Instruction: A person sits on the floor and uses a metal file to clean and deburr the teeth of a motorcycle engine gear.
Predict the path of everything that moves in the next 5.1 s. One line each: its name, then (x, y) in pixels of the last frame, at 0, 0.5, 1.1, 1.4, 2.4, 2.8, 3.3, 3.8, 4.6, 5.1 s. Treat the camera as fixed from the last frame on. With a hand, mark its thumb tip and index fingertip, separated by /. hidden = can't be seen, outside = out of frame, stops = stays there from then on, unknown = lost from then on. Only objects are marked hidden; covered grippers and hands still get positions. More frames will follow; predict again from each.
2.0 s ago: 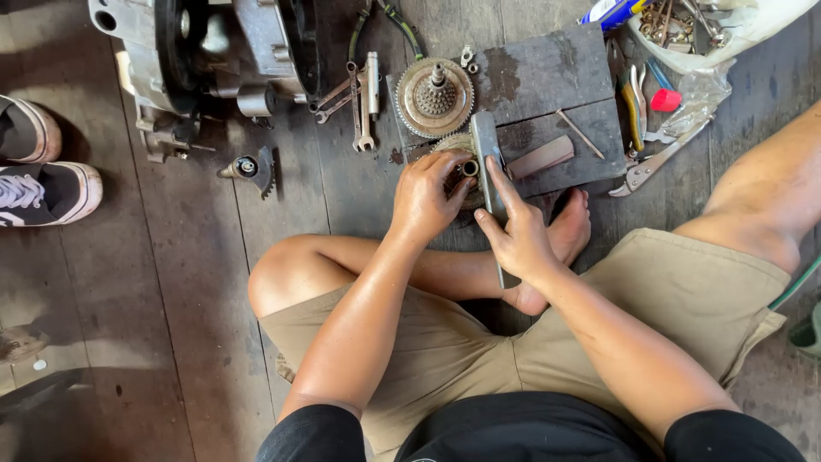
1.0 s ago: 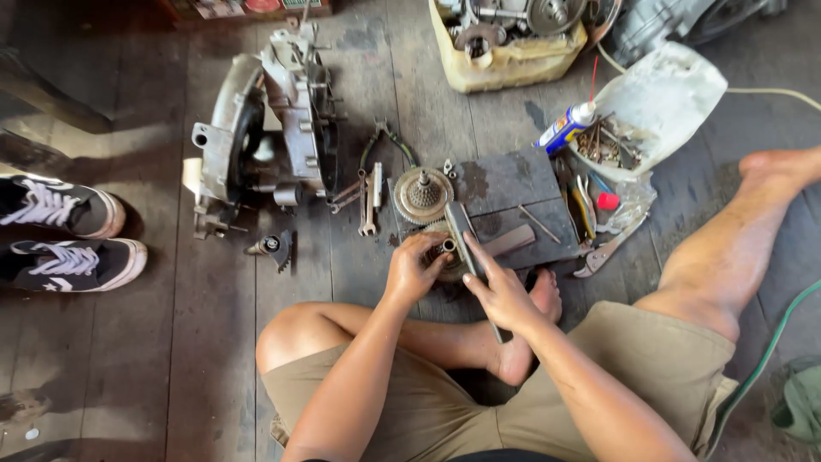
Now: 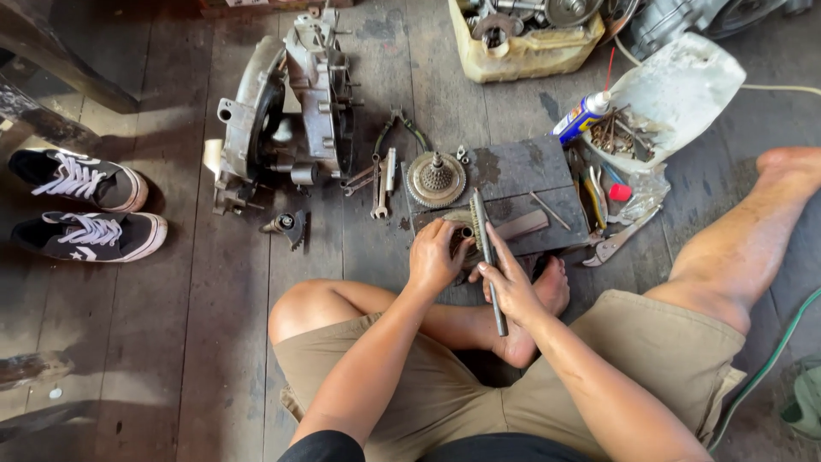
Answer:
flat metal file: (489, 262) (491, 256) (489, 235) (487, 256) (484, 243) (484, 248) (482, 252) (485, 234) (492, 240) (495, 237)
engine gear cluster with hollow hub: (462, 237) (461, 214) (465, 215) (465, 211) (463, 204) stops
left hand: (469, 241)/(461, 228) (469, 222)/(460, 199) (474, 223)/(472, 196) (470, 223)/(472, 195) (464, 217)/(467, 189) stops
right hand: (483, 265)/(491, 223) (482, 258)/(491, 215) (477, 240)/(487, 196) (479, 259)/(492, 216) (471, 247)/(485, 203) (471, 254)/(484, 211) (468, 257)/(485, 212) (470, 241)/(483, 193) (479, 247)/(490, 201) (490, 247)/(494, 201)

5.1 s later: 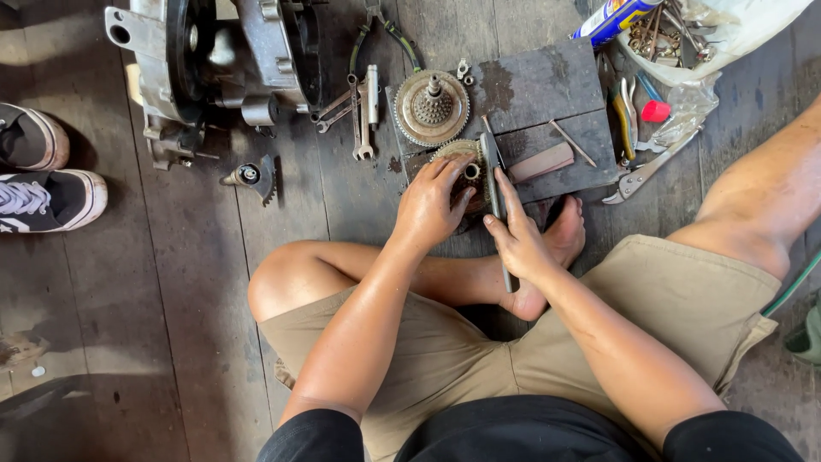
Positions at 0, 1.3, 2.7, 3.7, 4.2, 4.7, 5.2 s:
flat metal file: (499, 212) (503, 209) (500, 210) (495, 212) (498, 203) (503, 189) (499, 215)
right hand: (493, 223)/(499, 172) (496, 220)/(499, 171) (488, 211)/(496, 162) (484, 216)/(494, 170) (484, 205)/(493, 153) (490, 196)/(494, 147) (487, 216)/(502, 173)

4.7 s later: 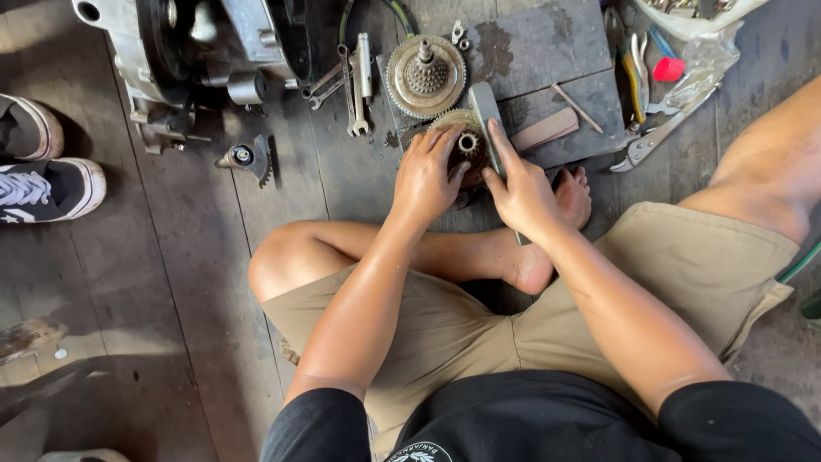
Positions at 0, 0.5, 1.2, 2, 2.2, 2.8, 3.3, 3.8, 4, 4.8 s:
flat metal file: (502, 163) (497, 190) (500, 180) (496, 197) (505, 177) (504, 204) (505, 192) (501, 173) (506, 194) (500, 176)
right hand: (488, 171)/(491, 119) (485, 193)/(500, 146) (484, 186)/(502, 138) (469, 204)/(499, 147) (482, 192)/(501, 127) (479, 221)/(492, 150) (490, 211)/(491, 141) (489, 188)/(483, 115) (489, 213)/(488, 138) (483, 192)/(483, 118)

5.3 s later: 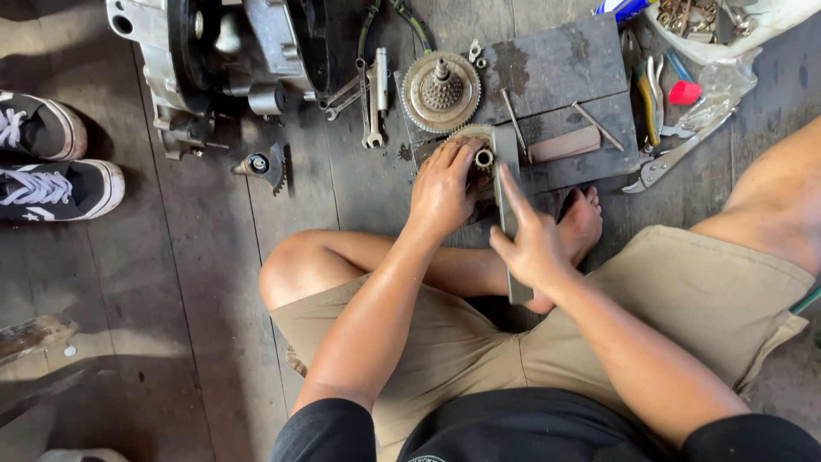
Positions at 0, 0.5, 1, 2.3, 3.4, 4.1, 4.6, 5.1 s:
flat metal file: (513, 214) (514, 223) (511, 213) (508, 213) (512, 215) (520, 191) (514, 216) (506, 228)
right hand: (498, 239)/(504, 170) (499, 245)/(503, 179) (497, 235)/(502, 167) (488, 229)/(503, 163) (497, 232)/(504, 171) (510, 206)/(506, 145) (500, 241)/(511, 175) (492, 251)/(504, 181)

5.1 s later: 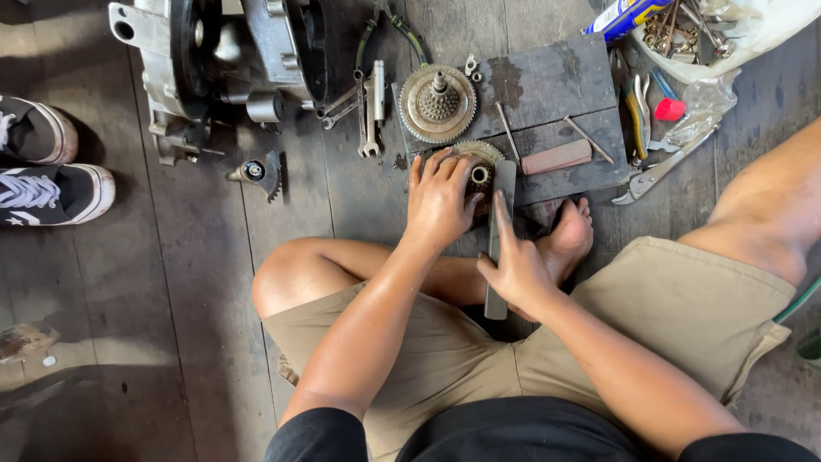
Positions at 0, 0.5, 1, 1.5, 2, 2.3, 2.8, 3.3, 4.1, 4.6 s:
flat metal file: (500, 240) (501, 229) (508, 211) (507, 222) (502, 232) (507, 204) (503, 221) (502, 240) stops
left hand: (479, 199)/(474, 161) (484, 207)/(475, 168) (480, 202)/(465, 167) (473, 207)/(476, 156) (471, 205)/(473, 161) (472, 203)/(473, 158) (477, 200)/(477, 159) (475, 201)/(474, 162) (448, 193)/(438, 190) (458, 208)/(453, 168)
right hand: (486, 262)/(498, 195) (483, 247)/(499, 180) (495, 230)/(501, 162) (493, 245)/(503, 174) (490, 257)/(498, 188) (497, 220)/(504, 155) (487, 240)/(498, 172) (490, 265)/(498, 195) (490, 255)/(498, 188) (488, 262)/(495, 194)

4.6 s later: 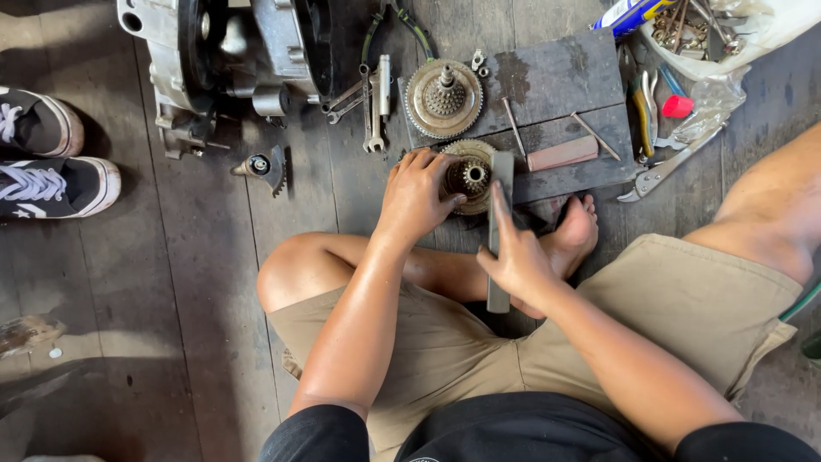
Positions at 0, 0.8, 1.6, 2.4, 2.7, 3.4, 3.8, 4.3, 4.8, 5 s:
flat metal file: (500, 232) (503, 212) (509, 206) (505, 223) (508, 210) (505, 212) (504, 222) (505, 213) (506, 211) (505, 224)
left hand: (459, 199)/(454, 160) (465, 197)/(463, 160) (469, 195)/(469, 159) stops
right hand: (489, 255)/(497, 186) (486, 227)/(498, 158) (494, 221)/(508, 156) (492, 245)/(502, 175) (493, 230)/(507, 159) (493, 230)/(504, 164) (490, 239)/(502, 174) (492, 233)/(503, 165) (495, 229)/(504, 161) (492, 243)/(501, 173)

